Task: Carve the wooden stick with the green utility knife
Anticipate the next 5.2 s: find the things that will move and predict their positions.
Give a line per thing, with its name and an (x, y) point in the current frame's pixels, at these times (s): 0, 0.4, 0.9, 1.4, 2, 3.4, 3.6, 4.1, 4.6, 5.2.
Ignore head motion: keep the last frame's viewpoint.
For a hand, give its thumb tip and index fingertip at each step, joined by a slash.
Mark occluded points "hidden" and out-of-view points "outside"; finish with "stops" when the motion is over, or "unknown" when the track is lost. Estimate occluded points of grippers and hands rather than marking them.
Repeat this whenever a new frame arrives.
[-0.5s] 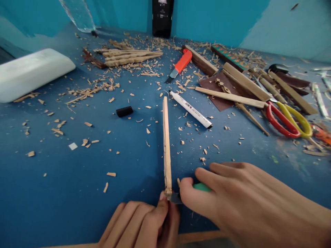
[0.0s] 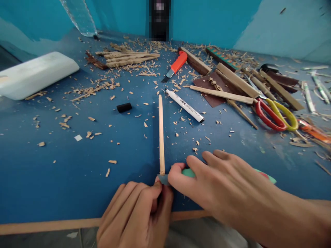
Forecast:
wooden stick with black pattern: (161, 138) (165, 134) (186, 131) hidden hidden (204, 146) (213, 140) (197, 144) (205, 137) (238, 142)
green utility knife: (209, 176) (216, 176) (258, 106) (314, 155) (295, 141) (271, 125) (275, 119) (248, 119) (231, 142) (227, 147)
right hand: (186, 180)/(180, 176) (193, 173)/(180, 168) (226, 116)/(222, 96) (284, 103)/(253, 98) (262, 139)/(277, 134) (229, 137)/(235, 136) (242, 132)/(235, 143) (223, 122)/(222, 112) (225, 140)/(229, 143) (220, 148)/(225, 147)

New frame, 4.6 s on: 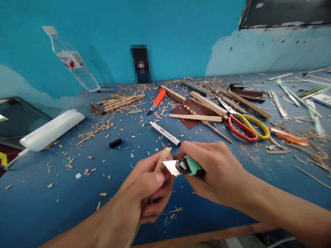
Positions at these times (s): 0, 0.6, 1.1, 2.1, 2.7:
wooden stick with black pattern: (158, 169) (159, 177) (158, 175) (160, 162) (156, 173)
green utility knife: (191, 166) (188, 171) (188, 170) (180, 158) (185, 154)
left hand: (172, 171)/(170, 176) (209, 178)/(201, 179) (198, 183)/(179, 185) (181, 158)/(172, 172) (187, 160)/(167, 173)
right hand: (188, 165)/(189, 168) (184, 172)/(185, 172) (190, 174)/(187, 172) (182, 163)/(178, 158) (183, 155)/(180, 149)

